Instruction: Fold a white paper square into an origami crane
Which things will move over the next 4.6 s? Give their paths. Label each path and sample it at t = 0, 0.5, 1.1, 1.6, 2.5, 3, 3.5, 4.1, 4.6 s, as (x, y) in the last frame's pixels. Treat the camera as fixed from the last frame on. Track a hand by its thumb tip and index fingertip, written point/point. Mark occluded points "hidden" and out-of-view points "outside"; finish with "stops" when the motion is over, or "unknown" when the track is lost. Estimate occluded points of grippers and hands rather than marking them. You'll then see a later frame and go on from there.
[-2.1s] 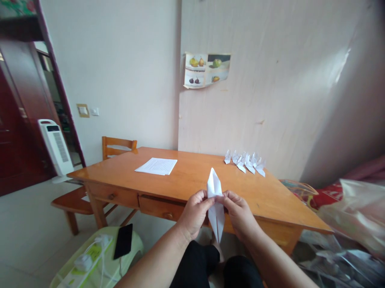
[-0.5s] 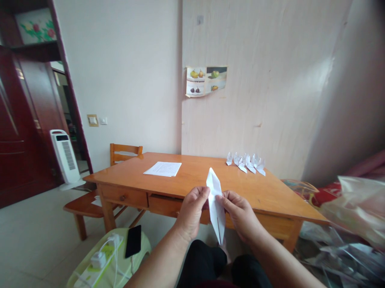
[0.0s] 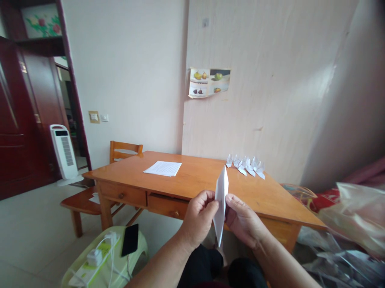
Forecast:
left hand: (221, 200)/(223, 199) (223, 204)/(219, 202) (219, 202)/(215, 207) (217, 202)/(213, 204) (218, 204)/(215, 202) (219, 205)/(216, 202) (219, 207)/(215, 203) (219, 205)/(215, 208) (219, 205)/(215, 207)
right hand: (228, 197)/(225, 203) (228, 199)/(226, 206) (226, 198)/(223, 206) (223, 204)/(221, 207) (225, 205)/(229, 199) (224, 206)/(225, 206) (226, 205)/(226, 208) (229, 207)/(226, 210) (229, 205)/(232, 206)

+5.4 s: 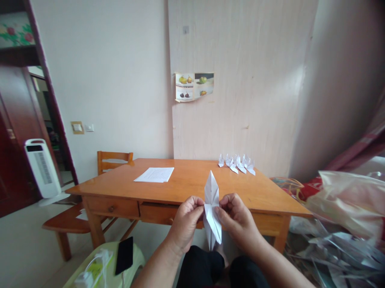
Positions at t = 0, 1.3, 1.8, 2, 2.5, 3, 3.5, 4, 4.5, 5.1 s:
partly folded white paper crane: (212, 209) (211, 211) (213, 212) (212, 214) (208, 208) (206, 206) (206, 204) (204, 202) stops
left hand: (207, 207)/(204, 208) (210, 207)/(208, 207) (212, 209)/(211, 208) (213, 210)/(213, 212) (210, 205)/(209, 209) (209, 204)/(207, 208) (209, 204)/(205, 209) (206, 202)/(203, 205) stops
right hand: (217, 208)/(222, 208) (217, 210)/(213, 208) (217, 211)/(217, 216) (217, 212)/(219, 219) (211, 217)/(210, 219) (207, 225)/(206, 231) (206, 224)/(203, 228) (206, 225)/(209, 231) (208, 226)/(210, 233) (213, 221)/(212, 232)

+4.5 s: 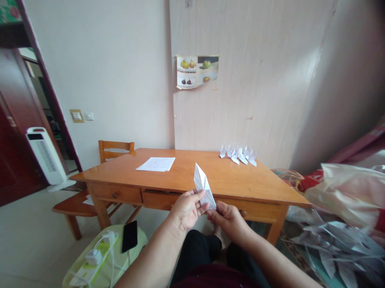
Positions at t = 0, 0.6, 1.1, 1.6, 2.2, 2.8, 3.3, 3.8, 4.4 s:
partly folded white paper crane: (205, 189) (205, 189) (209, 189) (214, 192) (218, 191) (218, 195) (222, 202) (220, 192) (218, 186)
left hand: (205, 192)/(202, 191) (207, 193)/(205, 193) (212, 195)/(213, 196) (217, 199)/(215, 203) (218, 200)/(215, 200) (214, 198)/(213, 198) (216, 201)/(216, 199) (218, 203)/(217, 201) (215, 198)/(212, 199)
right hand: (208, 212)/(210, 219) (214, 208)/(212, 218) (217, 201)/(214, 199) (217, 198)/(219, 208) (220, 196)/(220, 204) (223, 198)/(221, 201) (229, 204)/(226, 201) (228, 203)/(225, 203) (224, 197)/(227, 199)

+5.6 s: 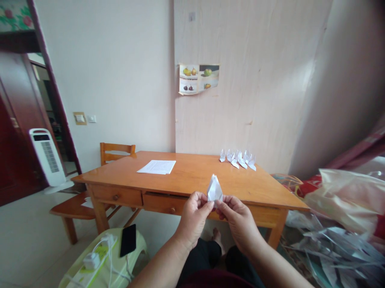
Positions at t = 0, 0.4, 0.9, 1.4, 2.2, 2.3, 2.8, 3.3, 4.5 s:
partly folded white paper crane: (215, 192) (211, 192) (212, 190) (215, 193) (220, 196) (220, 197) (222, 211) (233, 220) (231, 219)
left hand: (214, 202)/(209, 202) (209, 200)/(205, 204) (211, 199)/(205, 203) (214, 200)/(208, 197) (218, 201)/(210, 197) (218, 202)/(211, 198) (221, 207)/(217, 206) (224, 201)/(223, 210) (227, 204)/(227, 204)
right hand: (218, 201)/(218, 204) (215, 200)/(215, 202) (217, 199)/(218, 203) (219, 198)/(221, 207) (234, 203)/(230, 197) (232, 210)/(227, 195) (229, 213)/(222, 211) (232, 207)/(230, 212) (228, 207)/(229, 214)

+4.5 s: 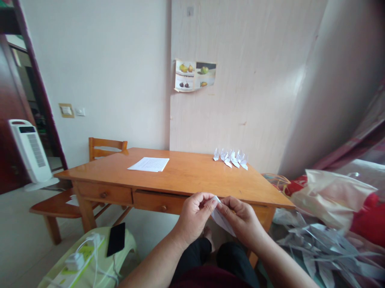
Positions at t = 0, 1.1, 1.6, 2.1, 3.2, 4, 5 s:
partly folded white paper crane: (221, 217) (213, 207) (217, 214) (215, 213) (205, 196) (209, 190) (213, 190)
left hand: (217, 202)/(218, 202) (210, 196)/(208, 202) (212, 197)/(211, 205) (210, 195)/(209, 203) (195, 189)/(194, 195) (207, 198)/(204, 197) (209, 198)/(207, 198)
right hand: (218, 205)/(219, 212) (213, 216)/(216, 230) (218, 209)/(215, 217) (216, 206)/(214, 220) (201, 209)/(197, 212) (211, 197)/(212, 204) (218, 193)/(219, 203)

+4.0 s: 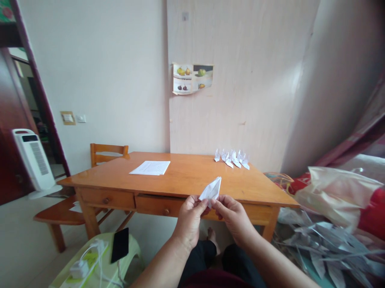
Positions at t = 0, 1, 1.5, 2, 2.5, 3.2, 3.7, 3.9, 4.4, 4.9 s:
partly folded white paper crane: (211, 192) (215, 191) (215, 193) (215, 195) (222, 196) (224, 198) (223, 200) (220, 198) (221, 199) (221, 201)
left hand: (209, 200)/(206, 199) (211, 200)/(210, 200) (212, 202)/(210, 201) (212, 203)/(209, 203) (218, 206)/(215, 209) (219, 205)/(216, 210) (218, 207)/(215, 212) stops
right hand: (213, 199)/(214, 206) (220, 194)/(221, 205) (221, 194)/(224, 201) (231, 185)/(228, 189) (214, 199)/(210, 197) (222, 191)/(215, 189) (233, 180)/(228, 178) (239, 179)/(232, 176) (219, 195)/(215, 194) (233, 181)/(229, 181)

